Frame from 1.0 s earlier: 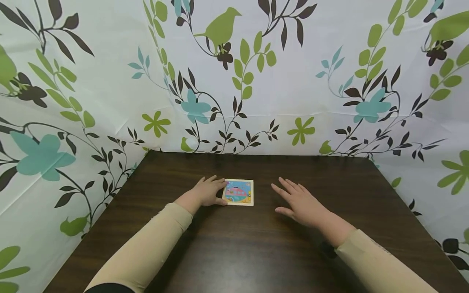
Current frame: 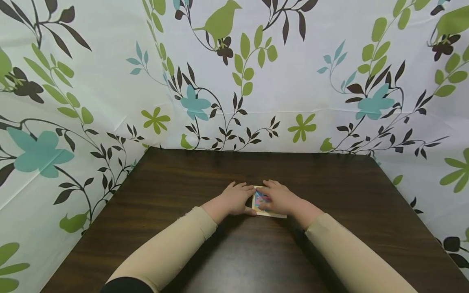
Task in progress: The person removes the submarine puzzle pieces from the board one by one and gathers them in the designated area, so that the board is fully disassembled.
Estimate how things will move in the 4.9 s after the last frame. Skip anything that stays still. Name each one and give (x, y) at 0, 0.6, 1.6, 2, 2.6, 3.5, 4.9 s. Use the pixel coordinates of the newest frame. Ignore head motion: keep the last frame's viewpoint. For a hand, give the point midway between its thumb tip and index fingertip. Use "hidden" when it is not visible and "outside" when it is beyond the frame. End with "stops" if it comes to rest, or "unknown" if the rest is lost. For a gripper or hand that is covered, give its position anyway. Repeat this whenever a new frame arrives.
blue corner puzzle piece with purple spot: (260, 193) (260, 192) (259, 192) (259, 192) (259, 192) (260, 190) (278, 182)
right hand: (257, 199) (256, 199) (257, 194) (258, 194) (258, 194) (258, 191) (277, 180)

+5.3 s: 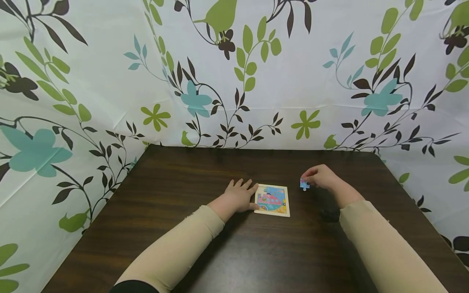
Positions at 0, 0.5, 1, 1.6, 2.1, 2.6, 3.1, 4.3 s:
right hand: (303, 181) (306, 184) (300, 182) (268, 191) (269, 193) (269, 193) (269, 193) (271, 187)

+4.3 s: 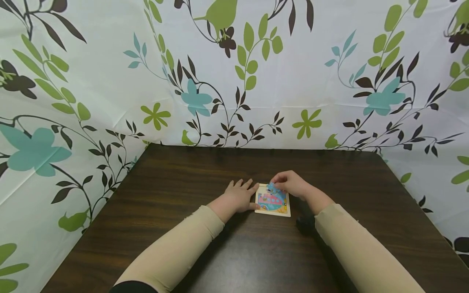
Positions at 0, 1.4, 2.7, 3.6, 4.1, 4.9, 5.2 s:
blue edge puzzle piece with tabs: (274, 188) (322, 187) (331, 190) stops
right hand: (272, 186) (322, 184) (328, 186) (281, 192) (279, 194) (281, 191) (281, 190)

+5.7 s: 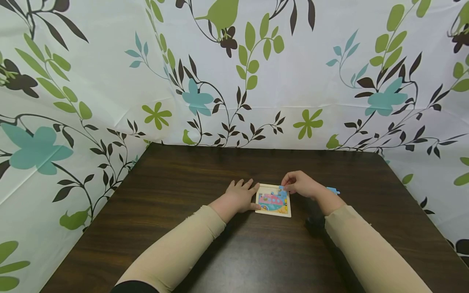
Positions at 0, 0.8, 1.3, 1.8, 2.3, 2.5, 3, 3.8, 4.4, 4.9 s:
blue corner puzzle piece with pale pink spot: (283, 190) (283, 189) (293, 187) (325, 185) (353, 190) (357, 193) stops
right hand: (283, 189) (282, 188) (292, 185) (325, 180) (353, 186) (358, 189) (358, 190) (319, 176) (271, 195) (265, 198)

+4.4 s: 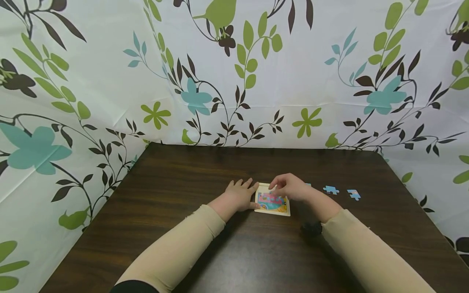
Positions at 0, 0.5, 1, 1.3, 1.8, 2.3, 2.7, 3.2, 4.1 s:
pink and blue edge puzzle piece: (263, 198) (263, 198) (263, 197) (264, 196) (264, 196) (269, 195) (290, 193) (307, 198) (313, 210)
right hand: (270, 194) (265, 198) (266, 198) (266, 196) (266, 196) (272, 194) (291, 192) (309, 197) (315, 209)

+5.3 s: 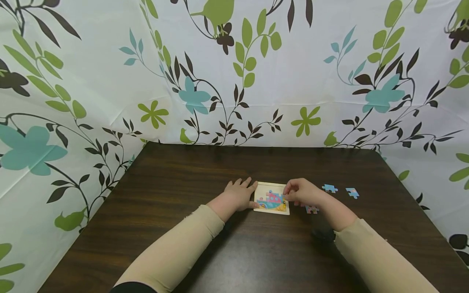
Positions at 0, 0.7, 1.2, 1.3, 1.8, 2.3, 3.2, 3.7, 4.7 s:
pink interior puzzle piece: (272, 197) (271, 197) (271, 196) (271, 196) (272, 195) (272, 194) (274, 192) (292, 192) (335, 207)
right hand: (285, 199) (269, 197) (270, 197) (270, 197) (270, 196) (271, 194) (273, 190) (292, 187) (335, 201)

